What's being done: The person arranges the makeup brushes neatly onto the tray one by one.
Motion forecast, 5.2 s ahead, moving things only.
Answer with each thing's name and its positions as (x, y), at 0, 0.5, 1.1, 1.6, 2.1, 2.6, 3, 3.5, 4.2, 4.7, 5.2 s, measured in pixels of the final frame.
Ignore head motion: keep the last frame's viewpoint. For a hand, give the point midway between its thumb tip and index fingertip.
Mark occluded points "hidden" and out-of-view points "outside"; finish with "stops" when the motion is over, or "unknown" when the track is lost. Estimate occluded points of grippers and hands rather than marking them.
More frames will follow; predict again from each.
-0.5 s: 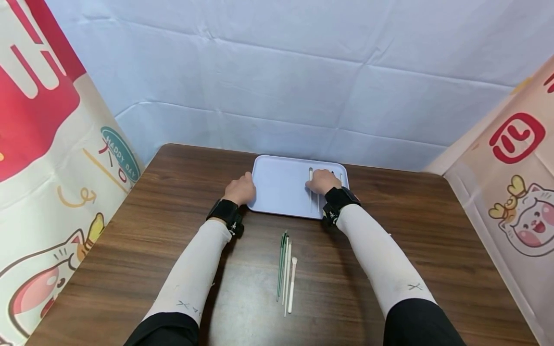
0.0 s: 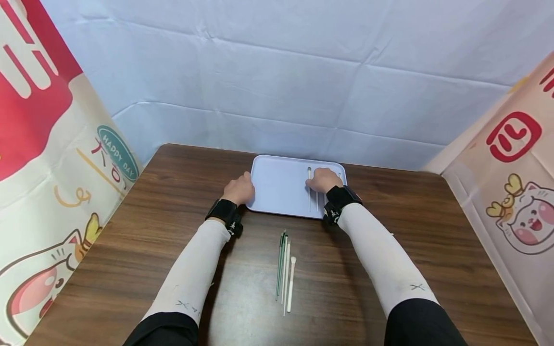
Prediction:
right hand: (320, 184) (320, 181) (320, 183) (317, 190) (315, 201) (314, 215) (312, 224) (313, 234) (309, 254) (306, 265) (305, 274)

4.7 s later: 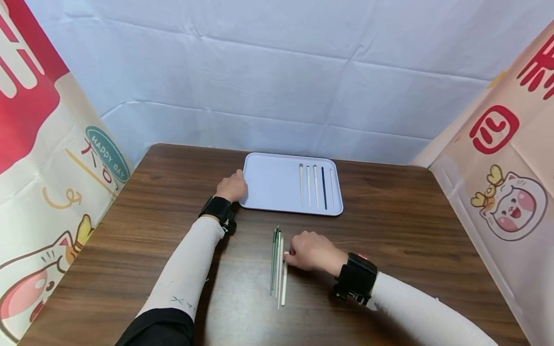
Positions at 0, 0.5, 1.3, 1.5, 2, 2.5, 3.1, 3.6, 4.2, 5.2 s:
short thick cream makeup brush: (285, 279) (285, 278) (293, 275) (293, 273) (294, 266) (294, 253) (291, 237) (290, 226) (291, 214) (293, 195)
right hand: (299, 259) (298, 268) (300, 266) (300, 265) (301, 257) (300, 244) (298, 230) (298, 219) (300, 206) (303, 187)

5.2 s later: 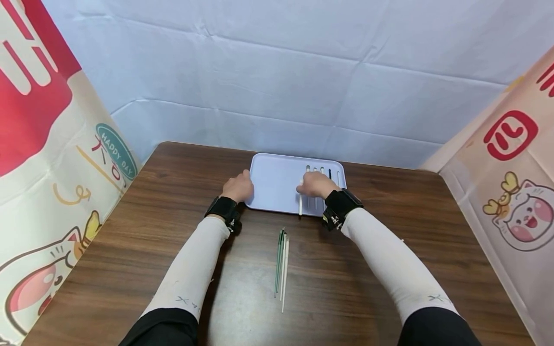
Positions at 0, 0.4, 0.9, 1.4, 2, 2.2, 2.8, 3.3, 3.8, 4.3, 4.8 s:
short thick cream makeup brush: (300, 197) (300, 191) (300, 187) stops
right hand: (310, 189) (308, 183) (309, 181) (308, 180) (310, 181) (309, 180) (310, 179) (313, 178) (312, 176) (315, 182) (316, 190)

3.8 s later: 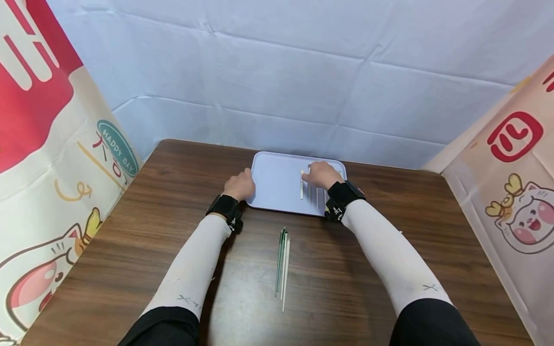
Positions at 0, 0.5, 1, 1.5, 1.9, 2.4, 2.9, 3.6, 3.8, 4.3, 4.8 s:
right hand: (313, 176) (316, 182) (317, 190) (316, 200) (314, 209) (310, 222) (308, 230) (305, 245) (304, 249) (302, 258) (300, 262)

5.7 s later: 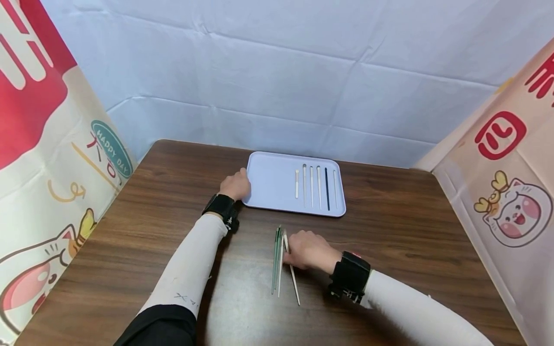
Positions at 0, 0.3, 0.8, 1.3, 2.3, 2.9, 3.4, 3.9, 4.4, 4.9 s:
long cream makeup brush with tan bristles: (292, 268) (292, 267) (292, 258) (290, 250) (286, 234) (285, 222) (286, 213) (288, 205) (288, 197) (288, 192)
right hand: (296, 256) (297, 254) (297, 248) (296, 240) (293, 227) (292, 214) (295, 204) (296, 197) (297, 189) (297, 185)

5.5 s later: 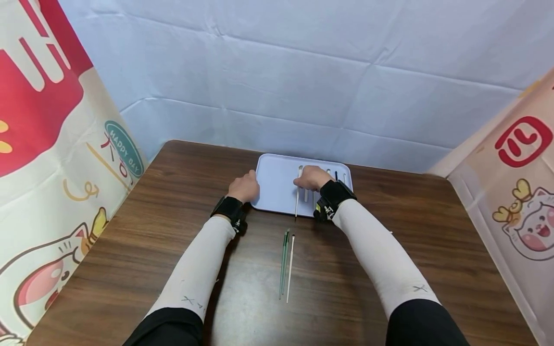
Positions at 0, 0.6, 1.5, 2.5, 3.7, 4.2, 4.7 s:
right hand: (307, 185) (305, 180) (306, 180) (305, 180) (316, 178) (318, 188) (321, 201)

